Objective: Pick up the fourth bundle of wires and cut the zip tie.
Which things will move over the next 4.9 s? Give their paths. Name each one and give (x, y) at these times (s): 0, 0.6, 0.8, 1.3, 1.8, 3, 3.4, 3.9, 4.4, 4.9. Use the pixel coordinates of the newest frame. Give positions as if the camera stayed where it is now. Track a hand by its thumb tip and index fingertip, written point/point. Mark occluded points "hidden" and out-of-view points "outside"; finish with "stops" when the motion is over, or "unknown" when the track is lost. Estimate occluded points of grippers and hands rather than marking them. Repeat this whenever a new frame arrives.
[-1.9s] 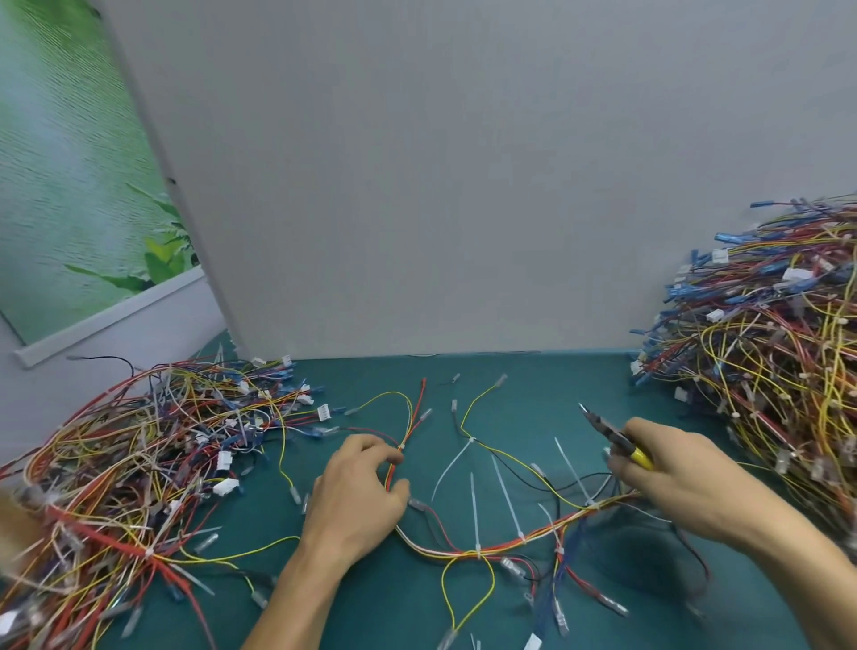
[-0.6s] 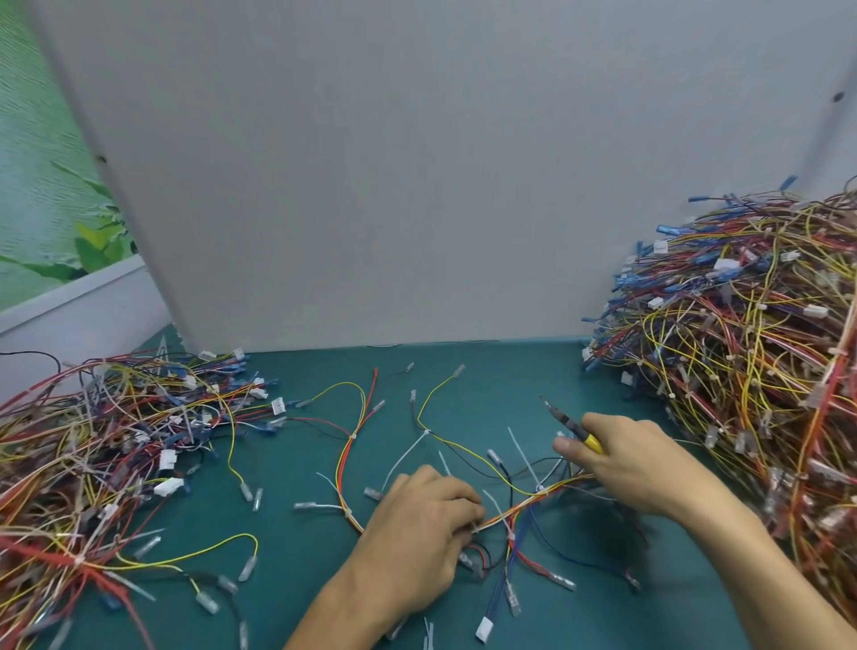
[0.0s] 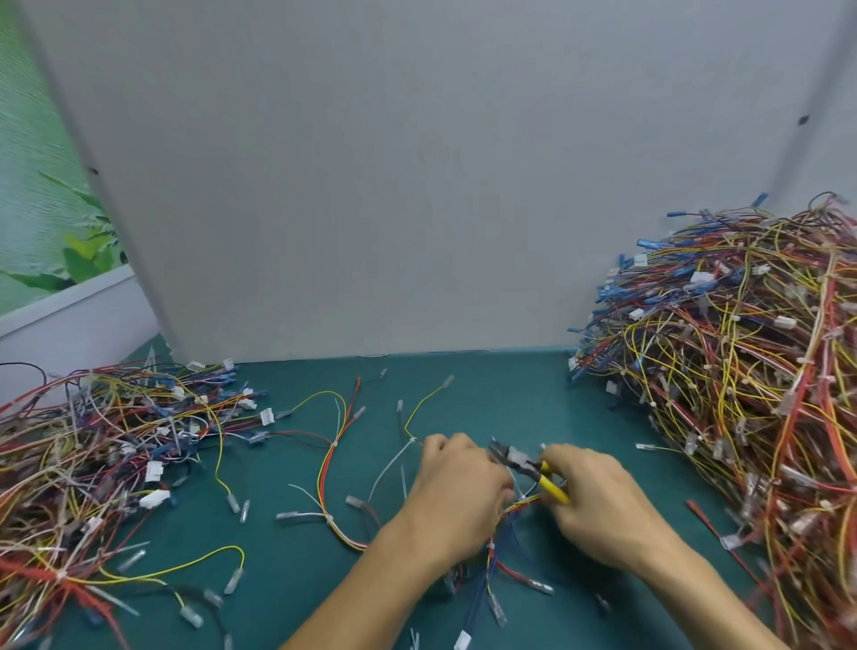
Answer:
multicolored wire bundle: (418, 539) (407, 552) (407, 554) (407, 553) (408, 557) (408, 556) (407, 556) (420, 551) (413, 549) (414, 543)
yellow-handled cutters: (538, 477) (539, 485) (540, 485) (558, 460) (572, 477) (570, 509) (567, 511) (572, 481) (548, 531) (552, 555)
white zip tie tails: hidden hidden hidden hidden hidden hidden (513, 473) (470, 415) (448, 515) (468, 496)
left hand: (512, 477)/(495, 486) (527, 496)/(519, 485) (527, 495)/(523, 488) (533, 498)/(521, 497) (534, 496)/(522, 487) (524, 487)/(527, 480) (524, 483)/(526, 480) (476, 437)/(482, 427) (476, 558)/(485, 522) (492, 519)/(486, 532)
right hand: (547, 489)/(549, 484) (537, 494)/(556, 493) (533, 492)/(552, 489) (538, 468)/(551, 471) (569, 509)/(581, 464) (586, 496)/(584, 492) (585, 500)/(591, 492) (573, 480)/(570, 459) (559, 529)/(543, 511) (574, 556)/(564, 534)

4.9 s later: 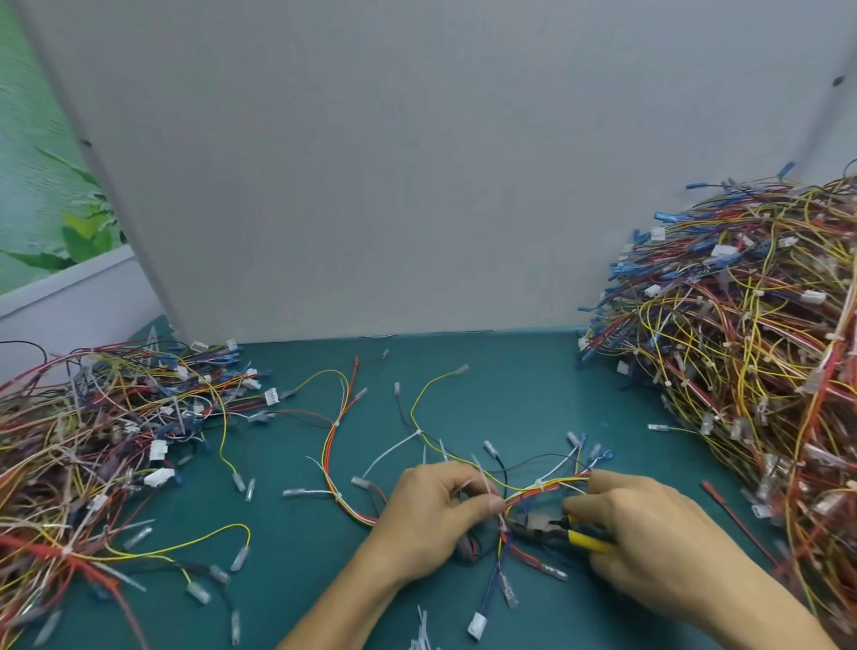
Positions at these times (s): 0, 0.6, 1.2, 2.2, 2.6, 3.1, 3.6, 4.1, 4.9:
multicolored wire bundle: (422, 523) (424, 526) (424, 524) (425, 526) (426, 524) (426, 524) (436, 525) (442, 518) (443, 519)
yellow-handled cutters: (562, 535) (562, 539) (560, 538) (559, 538) (557, 517) (528, 489) (532, 496) (542, 514) (535, 505)
white zip tie tails: (477, 476) (478, 477) (479, 475) (478, 478) (444, 449) (418, 426) (444, 464) (441, 462) (439, 458)
left hand: (501, 499)/(495, 512) (500, 496)/(492, 510) (501, 498)/(483, 513) (503, 501)/(481, 512) (456, 447)/(456, 464) (426, 446)/(441, 457) (478, 514)/(482, 503) (477, 507)/(479, 498) (470, 483)/(466, 497)
right hand: (585, 536)/(575, 514) (574, 534)/(562, 510) (563, 524)/(568, 510) (563, 521)/(565, 507) (547, 527)/(575, 523) (539, 487)/(545, 484) (561, 487)/(560, 490) (579, 502)/(581, 504) (551, 497)/(547, 482)

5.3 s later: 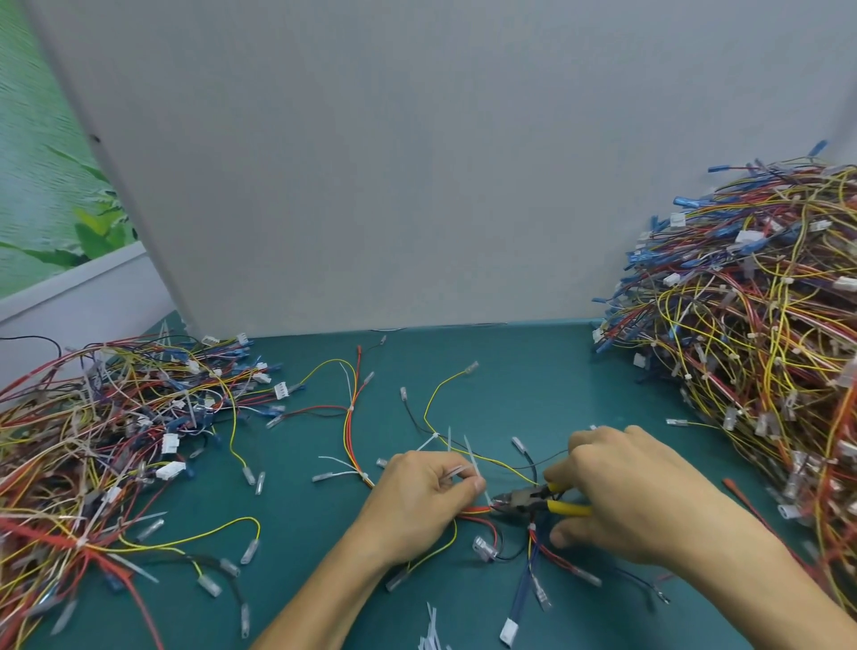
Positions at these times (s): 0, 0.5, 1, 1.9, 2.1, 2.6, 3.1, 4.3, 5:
multicolored wire bundle: (453, 515) (453, 515) (454, 514) (447, 511) (447, 511) (445, 513) (444, 515) (501, 526) (500, 536)
yellow-handled cutters: (546, 505) (541, 501) (541, 505) (512, 496) (509, 496) (499, 514) (496, 516) (510, 513) (488, 525)
white zip tie tails: (449, 453) (449, 453) (451, 453) (391, 423) (418, 450) (419, 461) (419, 463) (344, 435) (404, 470)
left hand: (480, 476)/(471, 495) (481, 477)/(473, 498) (481, 478)/(475, 497) (411, 424)/(421, 438) (446, 453)/(443, 441) (450, 475)/(447, 483) (449, 476)/(447, 482) (374, 459)/(381, 445) (422, 489)/(414, 502)
right hand: (537, 525)/(548, 478) (543, 523)/(545, 479) (542, 527)/(553, 486) (524, 505)/(535, 496) (510, 497)/(514, 481) (514, 503)/(510, 496) (527, 504)/(513, 505) (544, 516)/(530, 507) (515, 518)/(494, 507)

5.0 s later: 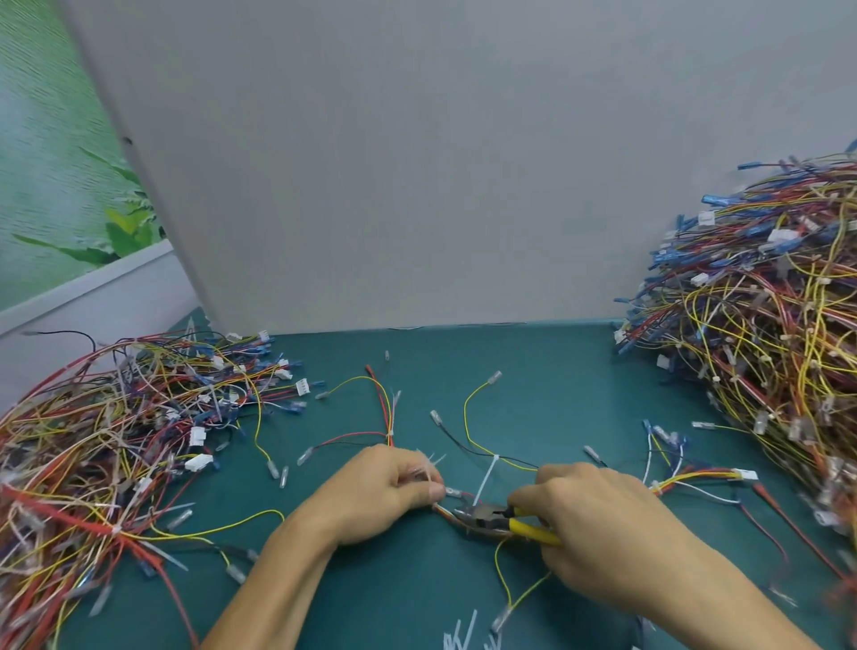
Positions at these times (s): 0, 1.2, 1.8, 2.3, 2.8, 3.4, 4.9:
multicolored wire bundle: (522, 536) (510, 531) (512, 530) (514, 550) (524, 562) stops
yellow-handled cutters: (512, 524) (478, 529) (474, 532) (476, 549) (475, 496) (428, 475) (423, 475)
white zip tie tails: (426, 468) (430, 456) (414, 442) (359, 427) (379, 429) stops
left hand: (444, 487)/(436, 499) (443, 469)/(413, 483) (424, 445)/(404, 463) (368, 432)/(387, 416) (398, 431)/(387, 453) (397, 424)/(380, 452) (396, 426)/(397, 451)
right hand: (539, 518)/(517, 506) (547, 601)/(526, 560) (517, 591)/(504, 540) (498, 543)/(483, 524) (482, 496)/(489, 490) (452, 475)/(444, 473) (445, 469)/(435, 458)

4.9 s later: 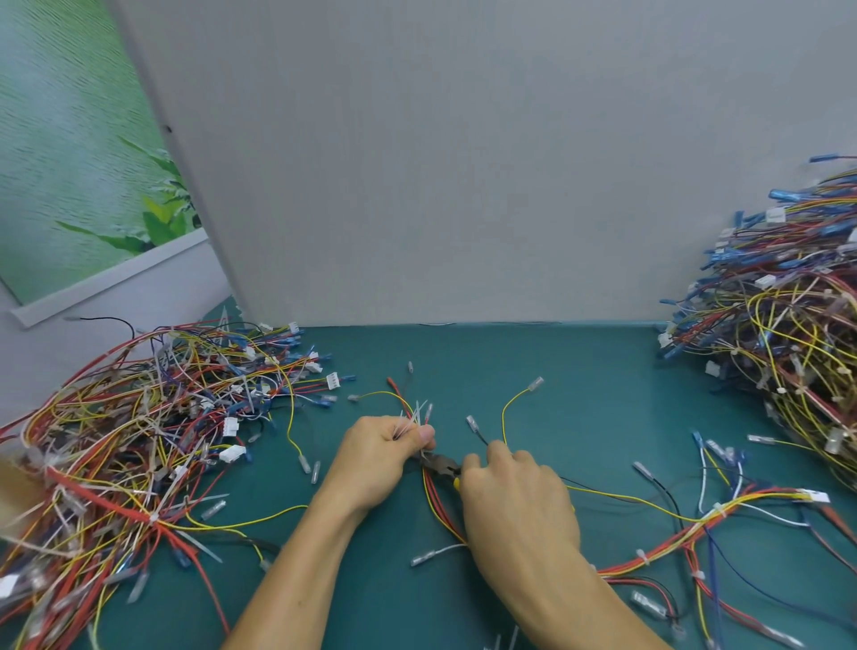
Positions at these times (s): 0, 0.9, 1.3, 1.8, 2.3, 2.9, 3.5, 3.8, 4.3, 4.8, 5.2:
multicolored wire bundle: (560, 575) (590, 574) (590, 575) (574, 580) (568, 578) (569, 579) (566, 582) (564, 577) (562, 576) (540, 532) (545, 509)
yellow-handled cutters: (459, 478) (567, 446) (544, 458) (537, 448) (596, 465) (565, 486) (559, 487) (556, 490) (655, 451) (622, 452) (616, 430)
white zip tie tails: (412, 421) (434, 402) (495, 463) (495, 462) (480, 444) (481, 441) (482, 438) (481, 436) (493, 436) (534, 538) outside
left hand: (430, 426)/(431, 452) (442, 428)/(466, 423) (494, 483)/(522, 466) (526, 469)/(483, 495) (506, 456)/(500, 480) (505, 456)/(482, 480) (504, 455)/(478, 477) (500, 454)/(474, 478) (497, 452)/(502, 489) (542, 536)/(550, 569) outside/(582, 638)
right hand: (482, 474)/(471, 461) (595, 474)/(586, 462) (559, 487)/(553, 480) (537, 482)/(532, 468) (587, 492)/(593, 457) (563, 502)/(550, 454) (564, 489)/(556, 461) (570, 494)/(586, 484) (654, 468)/(685, 472) (611, 473)/(651, 474) (625, 458)/(639, 453)

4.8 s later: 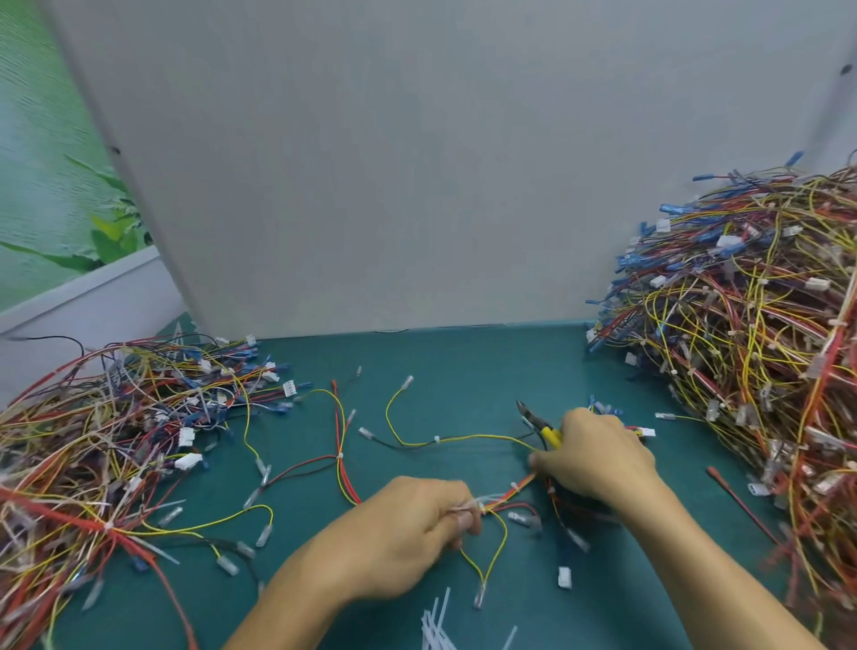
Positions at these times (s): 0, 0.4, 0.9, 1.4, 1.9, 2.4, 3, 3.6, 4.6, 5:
multicolored wire bundle: (479, 509) (486, 491) (486, 490) (489, 487) (481, 454) (484, 429) (502, 445) (503, 440) (475, 422) (483, 400)
yellow-handled cutters: (546, 433) (544, 415) (542, 414) (543, 388) (568, 350) (596, 345) (573, 346) (577, 346) (574, 368) (588, 363)
white zip tie tails: (465, 508) (487, 624) hidden hidden hidden hidden hidden hidden hidden hidden
left hand: (472, 506)/(477, 533) (492, 619)/(509, 591) (491, 636)/(496, 623) (353, 460)/(340, 471) (389, 367)/(379, 343) (380, 365)/(370, 351) (493, 427)/(490, 395) (420, 362)/(424, 365) (386, 356)/(382, 350) (413, 391)/(393, 407)
right hand: (539, 452)/(569, 449) (553, 439)/(563, 433) (550, 438)/(560, 430) (539, 416)/(550, 409) (526, 368)/(532, 348) (550, 341)/(560, 325) (524, 343)/(533, 331) (531, 347)/(541, 334) (529, 348)/(544, 344) (544, 338)/(566, 339)

